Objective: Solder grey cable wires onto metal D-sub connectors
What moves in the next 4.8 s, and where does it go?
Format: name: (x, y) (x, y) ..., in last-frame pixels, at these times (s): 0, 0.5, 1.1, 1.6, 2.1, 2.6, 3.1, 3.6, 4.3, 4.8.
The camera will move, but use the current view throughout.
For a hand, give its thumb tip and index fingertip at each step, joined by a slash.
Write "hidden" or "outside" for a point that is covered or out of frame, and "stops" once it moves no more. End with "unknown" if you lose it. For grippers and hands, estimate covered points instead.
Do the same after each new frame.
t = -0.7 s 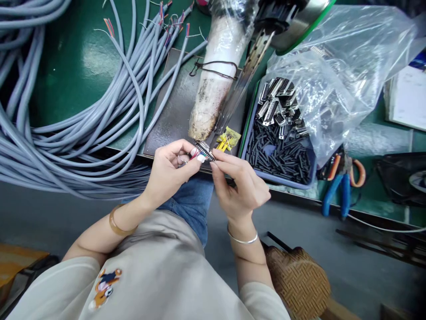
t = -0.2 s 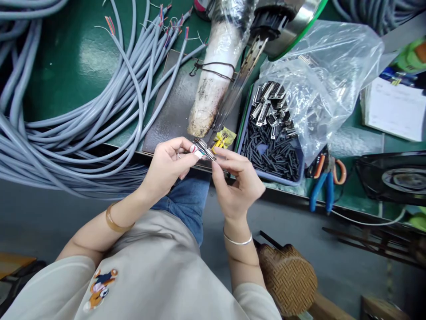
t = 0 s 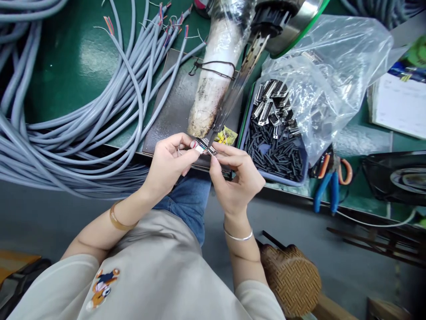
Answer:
metal D-sub connector: (206, 147) (205, 151) (214, 176) (205, 169) (205, 178) (207, 176) (201, 162) (201, 167) (202, 166) (205, 152)
grey cable with coloured wires: (190, 149) (191, 152) (192, 174) (186, 177) (184, 182) (189, 181) (187, 167) (186, 169) (186, 168) (187, 159)
thin solder wire: hidden hidden (232, 145) (229, 148) (226, 152) (223, 155) (241, 147) (230, 149) (227, 148) (226, 141)
left hand: (205, 151)/(194, 154) (203, 156)/(194, 156) (199, 184)/(198, 170) (196, 183)/(194, 176) (184, 191)/(180, 187) (195, 189)/(185, 183) (199, 175)/(188, 171) (190, 171)/(187, 167) (192, 174)/(183, 171) (199, 160)/(190, 161)
right hand: (211, 160)/(214, 162) (210, 165)/(211, 170) (211, 181)/(214, 187) (212, 180)/(218, 187) (206, 191)/(210, 198) (209, 189)/(212, 196) (261, 191)/(281, 190) (209, 175)/(208, 182) (209, 177)/(209, 185) (211, 167)/(211, 176)

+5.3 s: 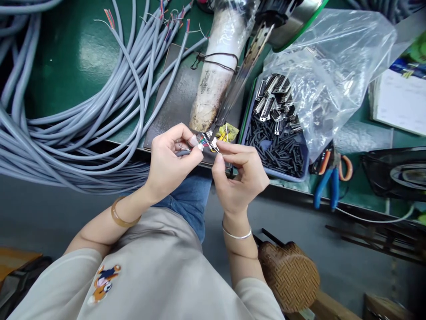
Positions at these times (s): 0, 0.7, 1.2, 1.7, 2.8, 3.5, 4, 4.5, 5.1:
metal D-sub connector: (208, 142) (209, 143) (210, 142) (211, 175) hidden hidden (164, 194) (200, 184) (207, 185)
grey cable with coloured wires: (188, 150) (186, 152) (186, 151) (196, 175) (184, 191) (178, 191) (170, 181) (185, 178) (188, 180)
thin solder wire: (227, 132) (227, 131) (227, 130) hidden (225, 166) (217, 167) (254, 135) (257, 139) (227, 147)
small black sleeve: hidden hidden hidden hidden hidden hidden (266, 154) (283, 149) (208, 176)
left hand: (202, 148)/(194, 151) (200, 151)/(193, 152) (201, 150)/(194, 152) (209, 172)/(200, 171) (167, 173)/(200, 164) (172, 177)/(203, 171) (181, 182)/(177, 180) (198, 175)/(191, 176) (202, 179)/(195, 183)

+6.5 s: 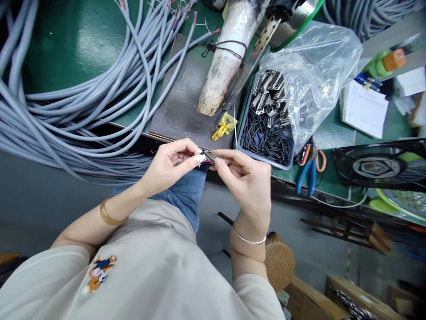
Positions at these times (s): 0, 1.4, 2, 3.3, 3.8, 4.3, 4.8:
metal D-sub connector: (208, 156) (209, 128) (214, 130) (217, 125) (215, 127) (217, 124) (213, 127)
grey cable with coloured wires: (193, 159) (191, 140) (192, 139) (191, 135) stops
thin solder wire: (236, 132) (231, 122) (232, 119) (233, 119) (232, 118) hidden hidden
left hand: (209, 161)/(201, 163) (204, 138)/(205, 143) (212, 137)/(207, 140) (208, 132)/(206, 136) (208, 134)/(206, 137) (210, 131)/(209, 134) (207, 134)/(207, 137)
right hand: (217, 160)/(211, 155) (217, 143)/(219, 148) (224, 139)/(225, 144) (222, 142)/(226, 145) (221, 141)/(225, 144) (220, 134)/(218, 136) (215, 137)/(218, 141)

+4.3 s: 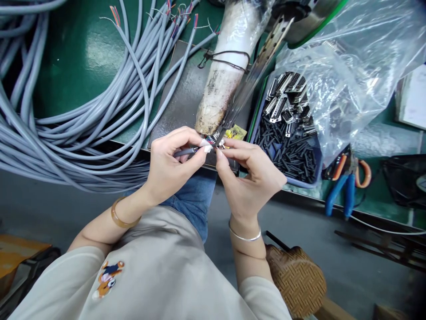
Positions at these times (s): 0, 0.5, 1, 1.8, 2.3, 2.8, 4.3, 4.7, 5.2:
metal D-sub connector: (216, 141) (213, 144) (212, 144) (214, 166) (208, 189) hidden hidden hidden hidden
grey cable with coloured wires: (188, 151) (189, 153) (188, 153) (196, 167) (191, 190) hidden hidden hidden hidden
grey cable with coloured wires: hidden hidden hidden hidden hidden hidden (253, 262) (180, 173) (186, 173)
thin solder wire: hidden hidden hidden (232, 147) (274, 162) hidden (253, 158) (253, 162) (228, 149)
left hand: (209, 149)/(207, 153) (206, 151)/(206, 156) (206, 151)/(205, 156) (211, 170)/(204, 169) (211, 193)/(200, 188) (177, 178)/(177, 180) (251, 283)/(270, 262) (182, 176)/(184, 174) (195, 177)/(195, 178)
right hand: (221, 152)/(218, 155) (216, 154)/(219, 160) (216, 155)/(216, 161) (220, 166)/(221, 171) (252, 184)/(252, 184) (260, 201)/(282, 187) (341, 189)/(286, 184) (295, 200)/(266, 189) (204, 174)/(200, 174)

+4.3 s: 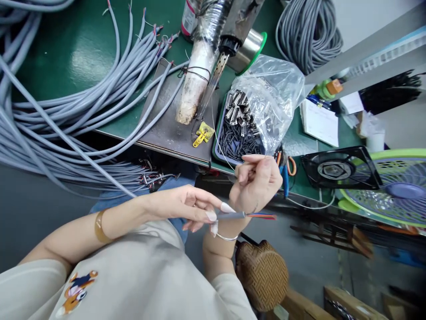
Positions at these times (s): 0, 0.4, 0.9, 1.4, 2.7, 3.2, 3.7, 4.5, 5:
grey cable with coloured wires: (223, 216) (164, 158) (169, 158) (173, 162) (178, 166) (178, 169) (180, 167) stops
thin solder wire: (219, 142) (219, 142) (202, 138) (203, 138) (205, 136) (206, 136) (205, 137) (204, 138) (202, 139)
left hand: (221, 224)/(235, 218) (166, 161)/(167, 160) (177, 157)/(177, 163) (178, 166)/(177, 163) (182, 169)/(180, 169) (181, 172)/(183, 173) (182, 170)/(182, 172) stops
right hand: (268, 154)/(241, 160) (245, 163)/(228, 161) (184, 159)/(181, 160) (184, 163)/(183, 166) (190, 162)/(189, 166) (192, 167)/(191, 170) (192, 166)/(192, 169) (190, 163)/(190, 166) (192, 163)/(191, 166)

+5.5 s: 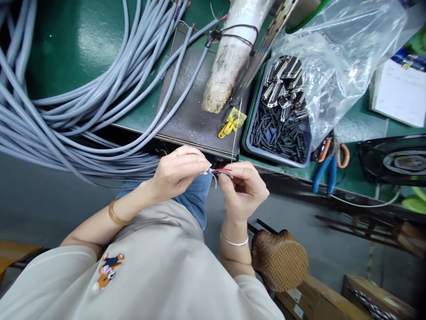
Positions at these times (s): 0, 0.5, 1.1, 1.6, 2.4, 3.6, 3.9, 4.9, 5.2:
grey cable with coloured wires: (206, 170) (206, 169) (210, 172) (208, 171) (208, 170) (203, 163) (203, 168) (209, 203) (218, 214)
thin solder wire: (236, 133) (238, 135) (238, 135) (241, 134) (241, 134) (241, 130) (238, 128) (277, 96) (286, 89)
left hand: (204, 170)/(211, 172) (205, 173)/(212, 172) (207, 176)/(213, 175) (209, 175)/(210, 175) (210, 174)/(211, 173) (216, 166)/(207, 167) (218, 172)/(206, 173) (222, 208)/(217, 216) (224, 219)/(222, 232)
right hand: (218, 173)/(217, 173) (220, 171)/(219, 170) (223, 170)/(223, 168) (222, 170)/(221, 170) (222, 169)/(220, 170) (256, 158)/(236, 164) (212, 167)/(211, 170) unknown

